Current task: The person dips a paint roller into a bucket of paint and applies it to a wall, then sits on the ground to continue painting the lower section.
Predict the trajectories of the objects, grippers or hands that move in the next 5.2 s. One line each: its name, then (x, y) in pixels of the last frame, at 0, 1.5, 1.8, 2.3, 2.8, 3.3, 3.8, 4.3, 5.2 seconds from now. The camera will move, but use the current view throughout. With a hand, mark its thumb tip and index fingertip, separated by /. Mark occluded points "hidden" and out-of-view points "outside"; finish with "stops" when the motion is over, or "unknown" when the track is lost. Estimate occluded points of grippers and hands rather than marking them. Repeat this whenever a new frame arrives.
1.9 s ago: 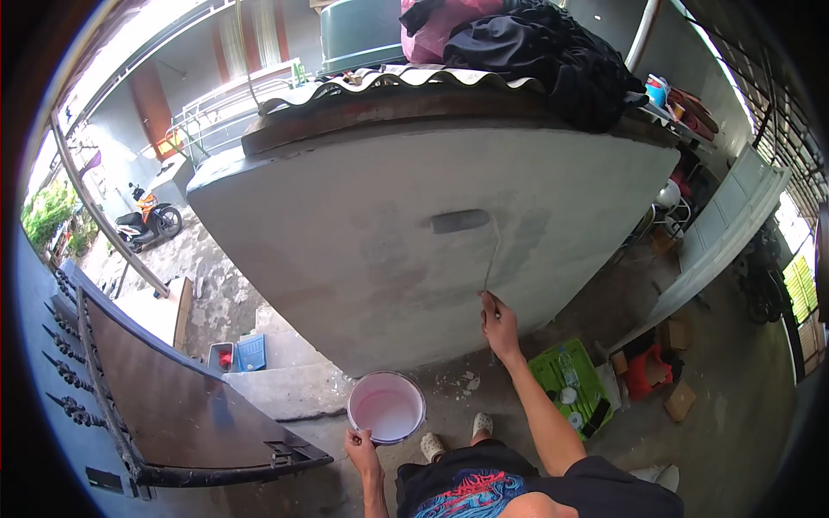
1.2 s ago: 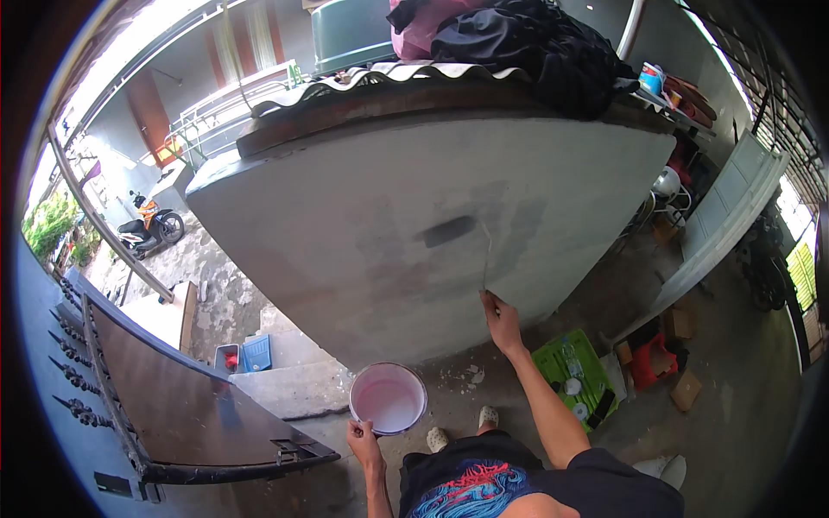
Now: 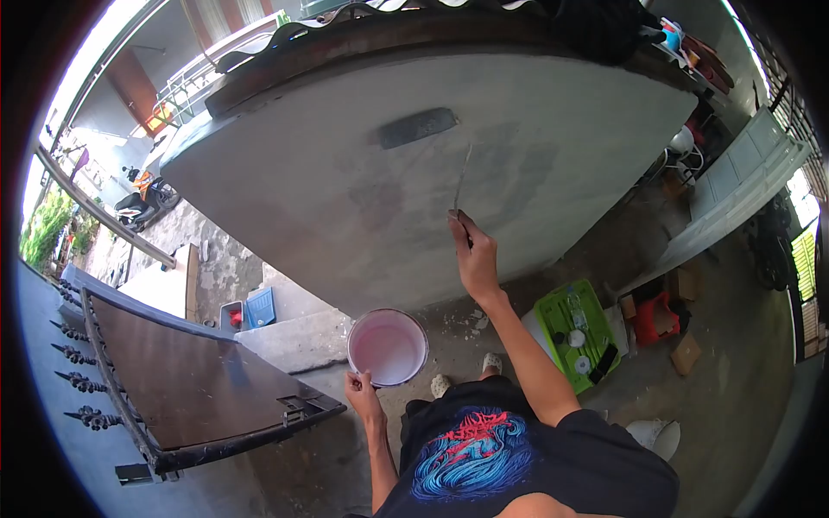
small paint roller: (462, 168) (457, 235) (465, 261) (465, 263) (502, 225) (488, 248) (499, 227) (529, 226) (534, 214)
pink-white paint bucket: (387, 347) (372, 357) (375, 359) (383, 358) (381, 353) (392, 334) (404, 332) (436, 349) (444, 339)
left hand: (366, 371)/(360, 383) (352, 382)/(349, 393) (354, 383)/(351, 394) (361, 383)/(357, 395) (360, 376)/(356, 388) (369, 355)/(366, 368) (385, 360)/(384, 372) (424, 379)/(423, 390) (428, 367)/(427, 380)
right hand: (454, 226)/(457, 216) (450, 274)/(449, 285) (458, 288)/(457, 299) (460, 286)/(456, 294) (492, 259)/(480, 269) (485, 265)/(487, 289) (492, 251)/(490, 274) (519, 254)/(515, 278) (530, 241)/(522, 258)

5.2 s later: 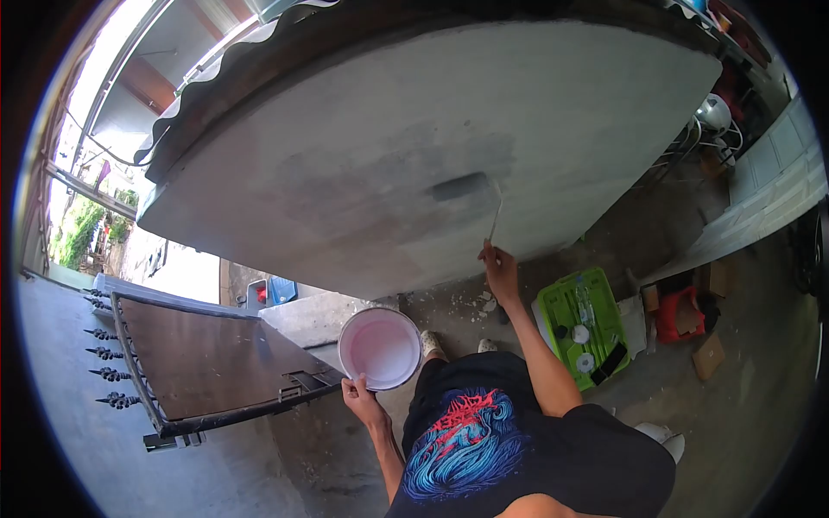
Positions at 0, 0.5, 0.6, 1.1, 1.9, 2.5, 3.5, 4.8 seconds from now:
small paint roller: (496, 214) (491, 208) (490, 222) (485, 224) (480, 240) (473, 232) (450, 218) (432, 299)
pink-white paint bucket: (380, 348) (378, 352) (378, 353) (379, 360) (374, 350) (373, 352) (362, 352) (309, 378)
left hand: (360, 374)/(358, 386) (359, 378)/(359, 390) (361, 381)/(359, 391) (360, 386)/(360, 398) (355, 377)/(353, 389) (353, 380)/(353, 392) (343, 379)/(342, 392) (294, 396)/(289, 406)
right hand: (487, 247)/(482, 264) (481, 238)/(476, 252) (481, 249)/(477, 265) (474, 252)/(470, 266) (471, 261)/(468, 278) (462, 259)/(462, 276) (437, 249)/(436, 261) (419, 312)/(416, 323)

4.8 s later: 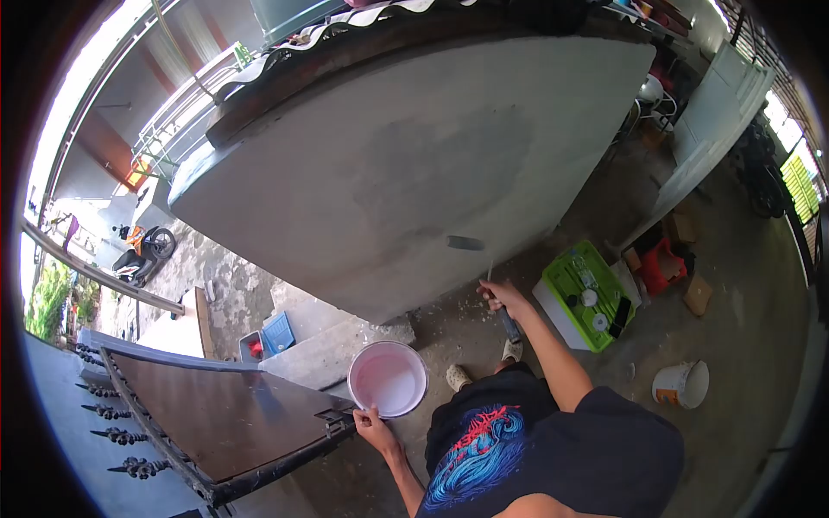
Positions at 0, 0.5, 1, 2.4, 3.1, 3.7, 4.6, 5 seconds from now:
small paint roller: (491, 265) (511, 302) (506, 327) (565, 346) (508, 342) (491, 331) (487, 259) (482, 250)
pink-white paint bucket: (387, 378) (408, 352) (441, 337) (546, 328) (495, 333) (477, 325) (470, 333) (470, 333)
left hand: (374, 405)/(371, 418) (388, 374)/(383, 386) (427, 348)/(419, 359) (533, 334)/(521, 335) (482, 338)/(477, 338) (467, 332)/(467, 337) (480, 335)/(458, 332) (489, 340)/(463, 330)
right hand: (482, 281)/(480, 293) (509, 336)/(502, 335) (551, 351)/(536, 333) (596, 333)/(581, 329) (536, 342)/(531, 334) (512, 329)/(510, 325) (501, 278)/(500, 269) (493, 267)/(492, 257)

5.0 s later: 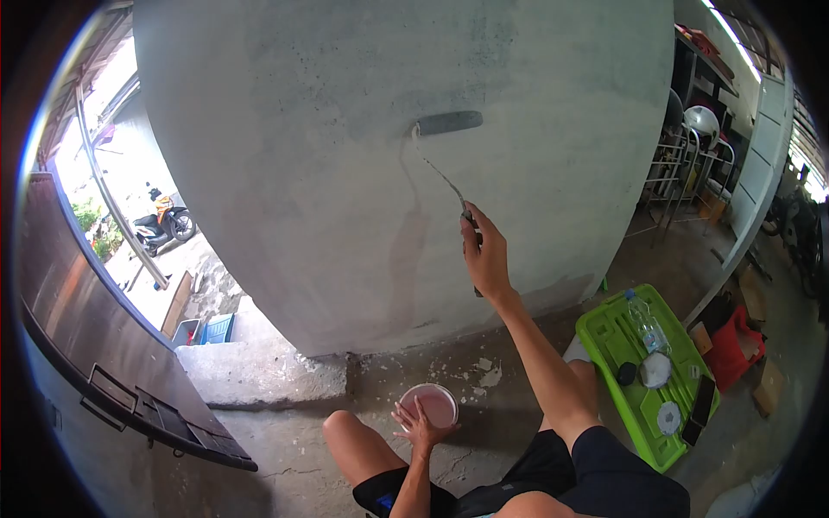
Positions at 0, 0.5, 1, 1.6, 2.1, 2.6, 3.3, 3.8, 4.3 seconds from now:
small paint roller: (442, 175) (443, 234) (438, 196) (445, 272) (439, 234) (444, 275) (451, 299) (451, 260) (450, 296)
right hand: (465, 223)/(467, 204) (463, 280)/(467, 261) (460, 243)/(461, 226) (463, 311)/(466, 297) (455, 278)/(460, 260) (459, 315)/(462, 300) (464, 333)/(469, 318) (467, 298)/(466, 291) (455, 329)/(448, 325)

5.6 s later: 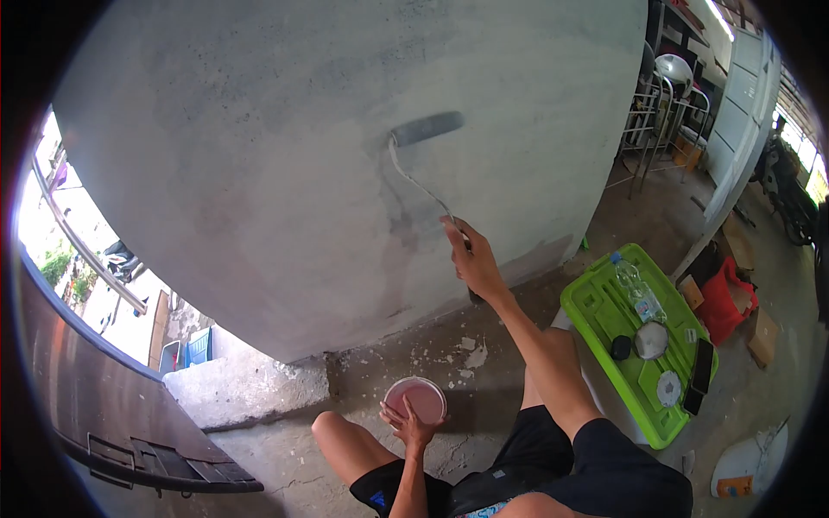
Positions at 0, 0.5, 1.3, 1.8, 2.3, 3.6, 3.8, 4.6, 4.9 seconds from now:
small paint roller: (424, 189) (427, 223) (394, 189) (391, 201) (388, 217) (347, 247) (367, 281) (354, 268) (373, 300)
right hand: (449, 229)/(442, 225) (453, 260)/(447, 250) (416, 229)/(408, 227) (414, 240)/(407, 237) (429, 243)/(433, 233) (368, 281)/(365, 276) (386, 313)/(382, 311) (374, 301)/(368, 300) (392, 327)/(385, 330)

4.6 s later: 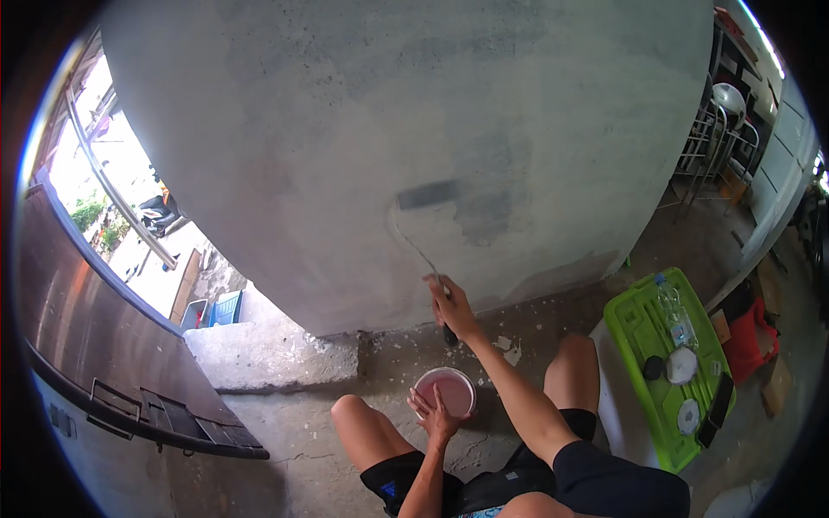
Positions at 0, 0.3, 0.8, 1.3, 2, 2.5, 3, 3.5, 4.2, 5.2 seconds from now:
small paint roller: (414, 249) (426, 284) (426, 261) (427, 263) (432, 273) (341, 181) (347, 204) (340, 184) (285, 91) (269, 82)
right hand: (431, 284)/(423, 283) (441, 314)/(433, 316) (444, 292)/(436, 294) (446, 294)/(437, 296) (452, 300)/(453, 306) (358, 217)/(367, 234) (363, 238)/(363, 254) (356, 216)/(363, 234) (303, 120)/(310, 135) (276, 106)/(274, 126)

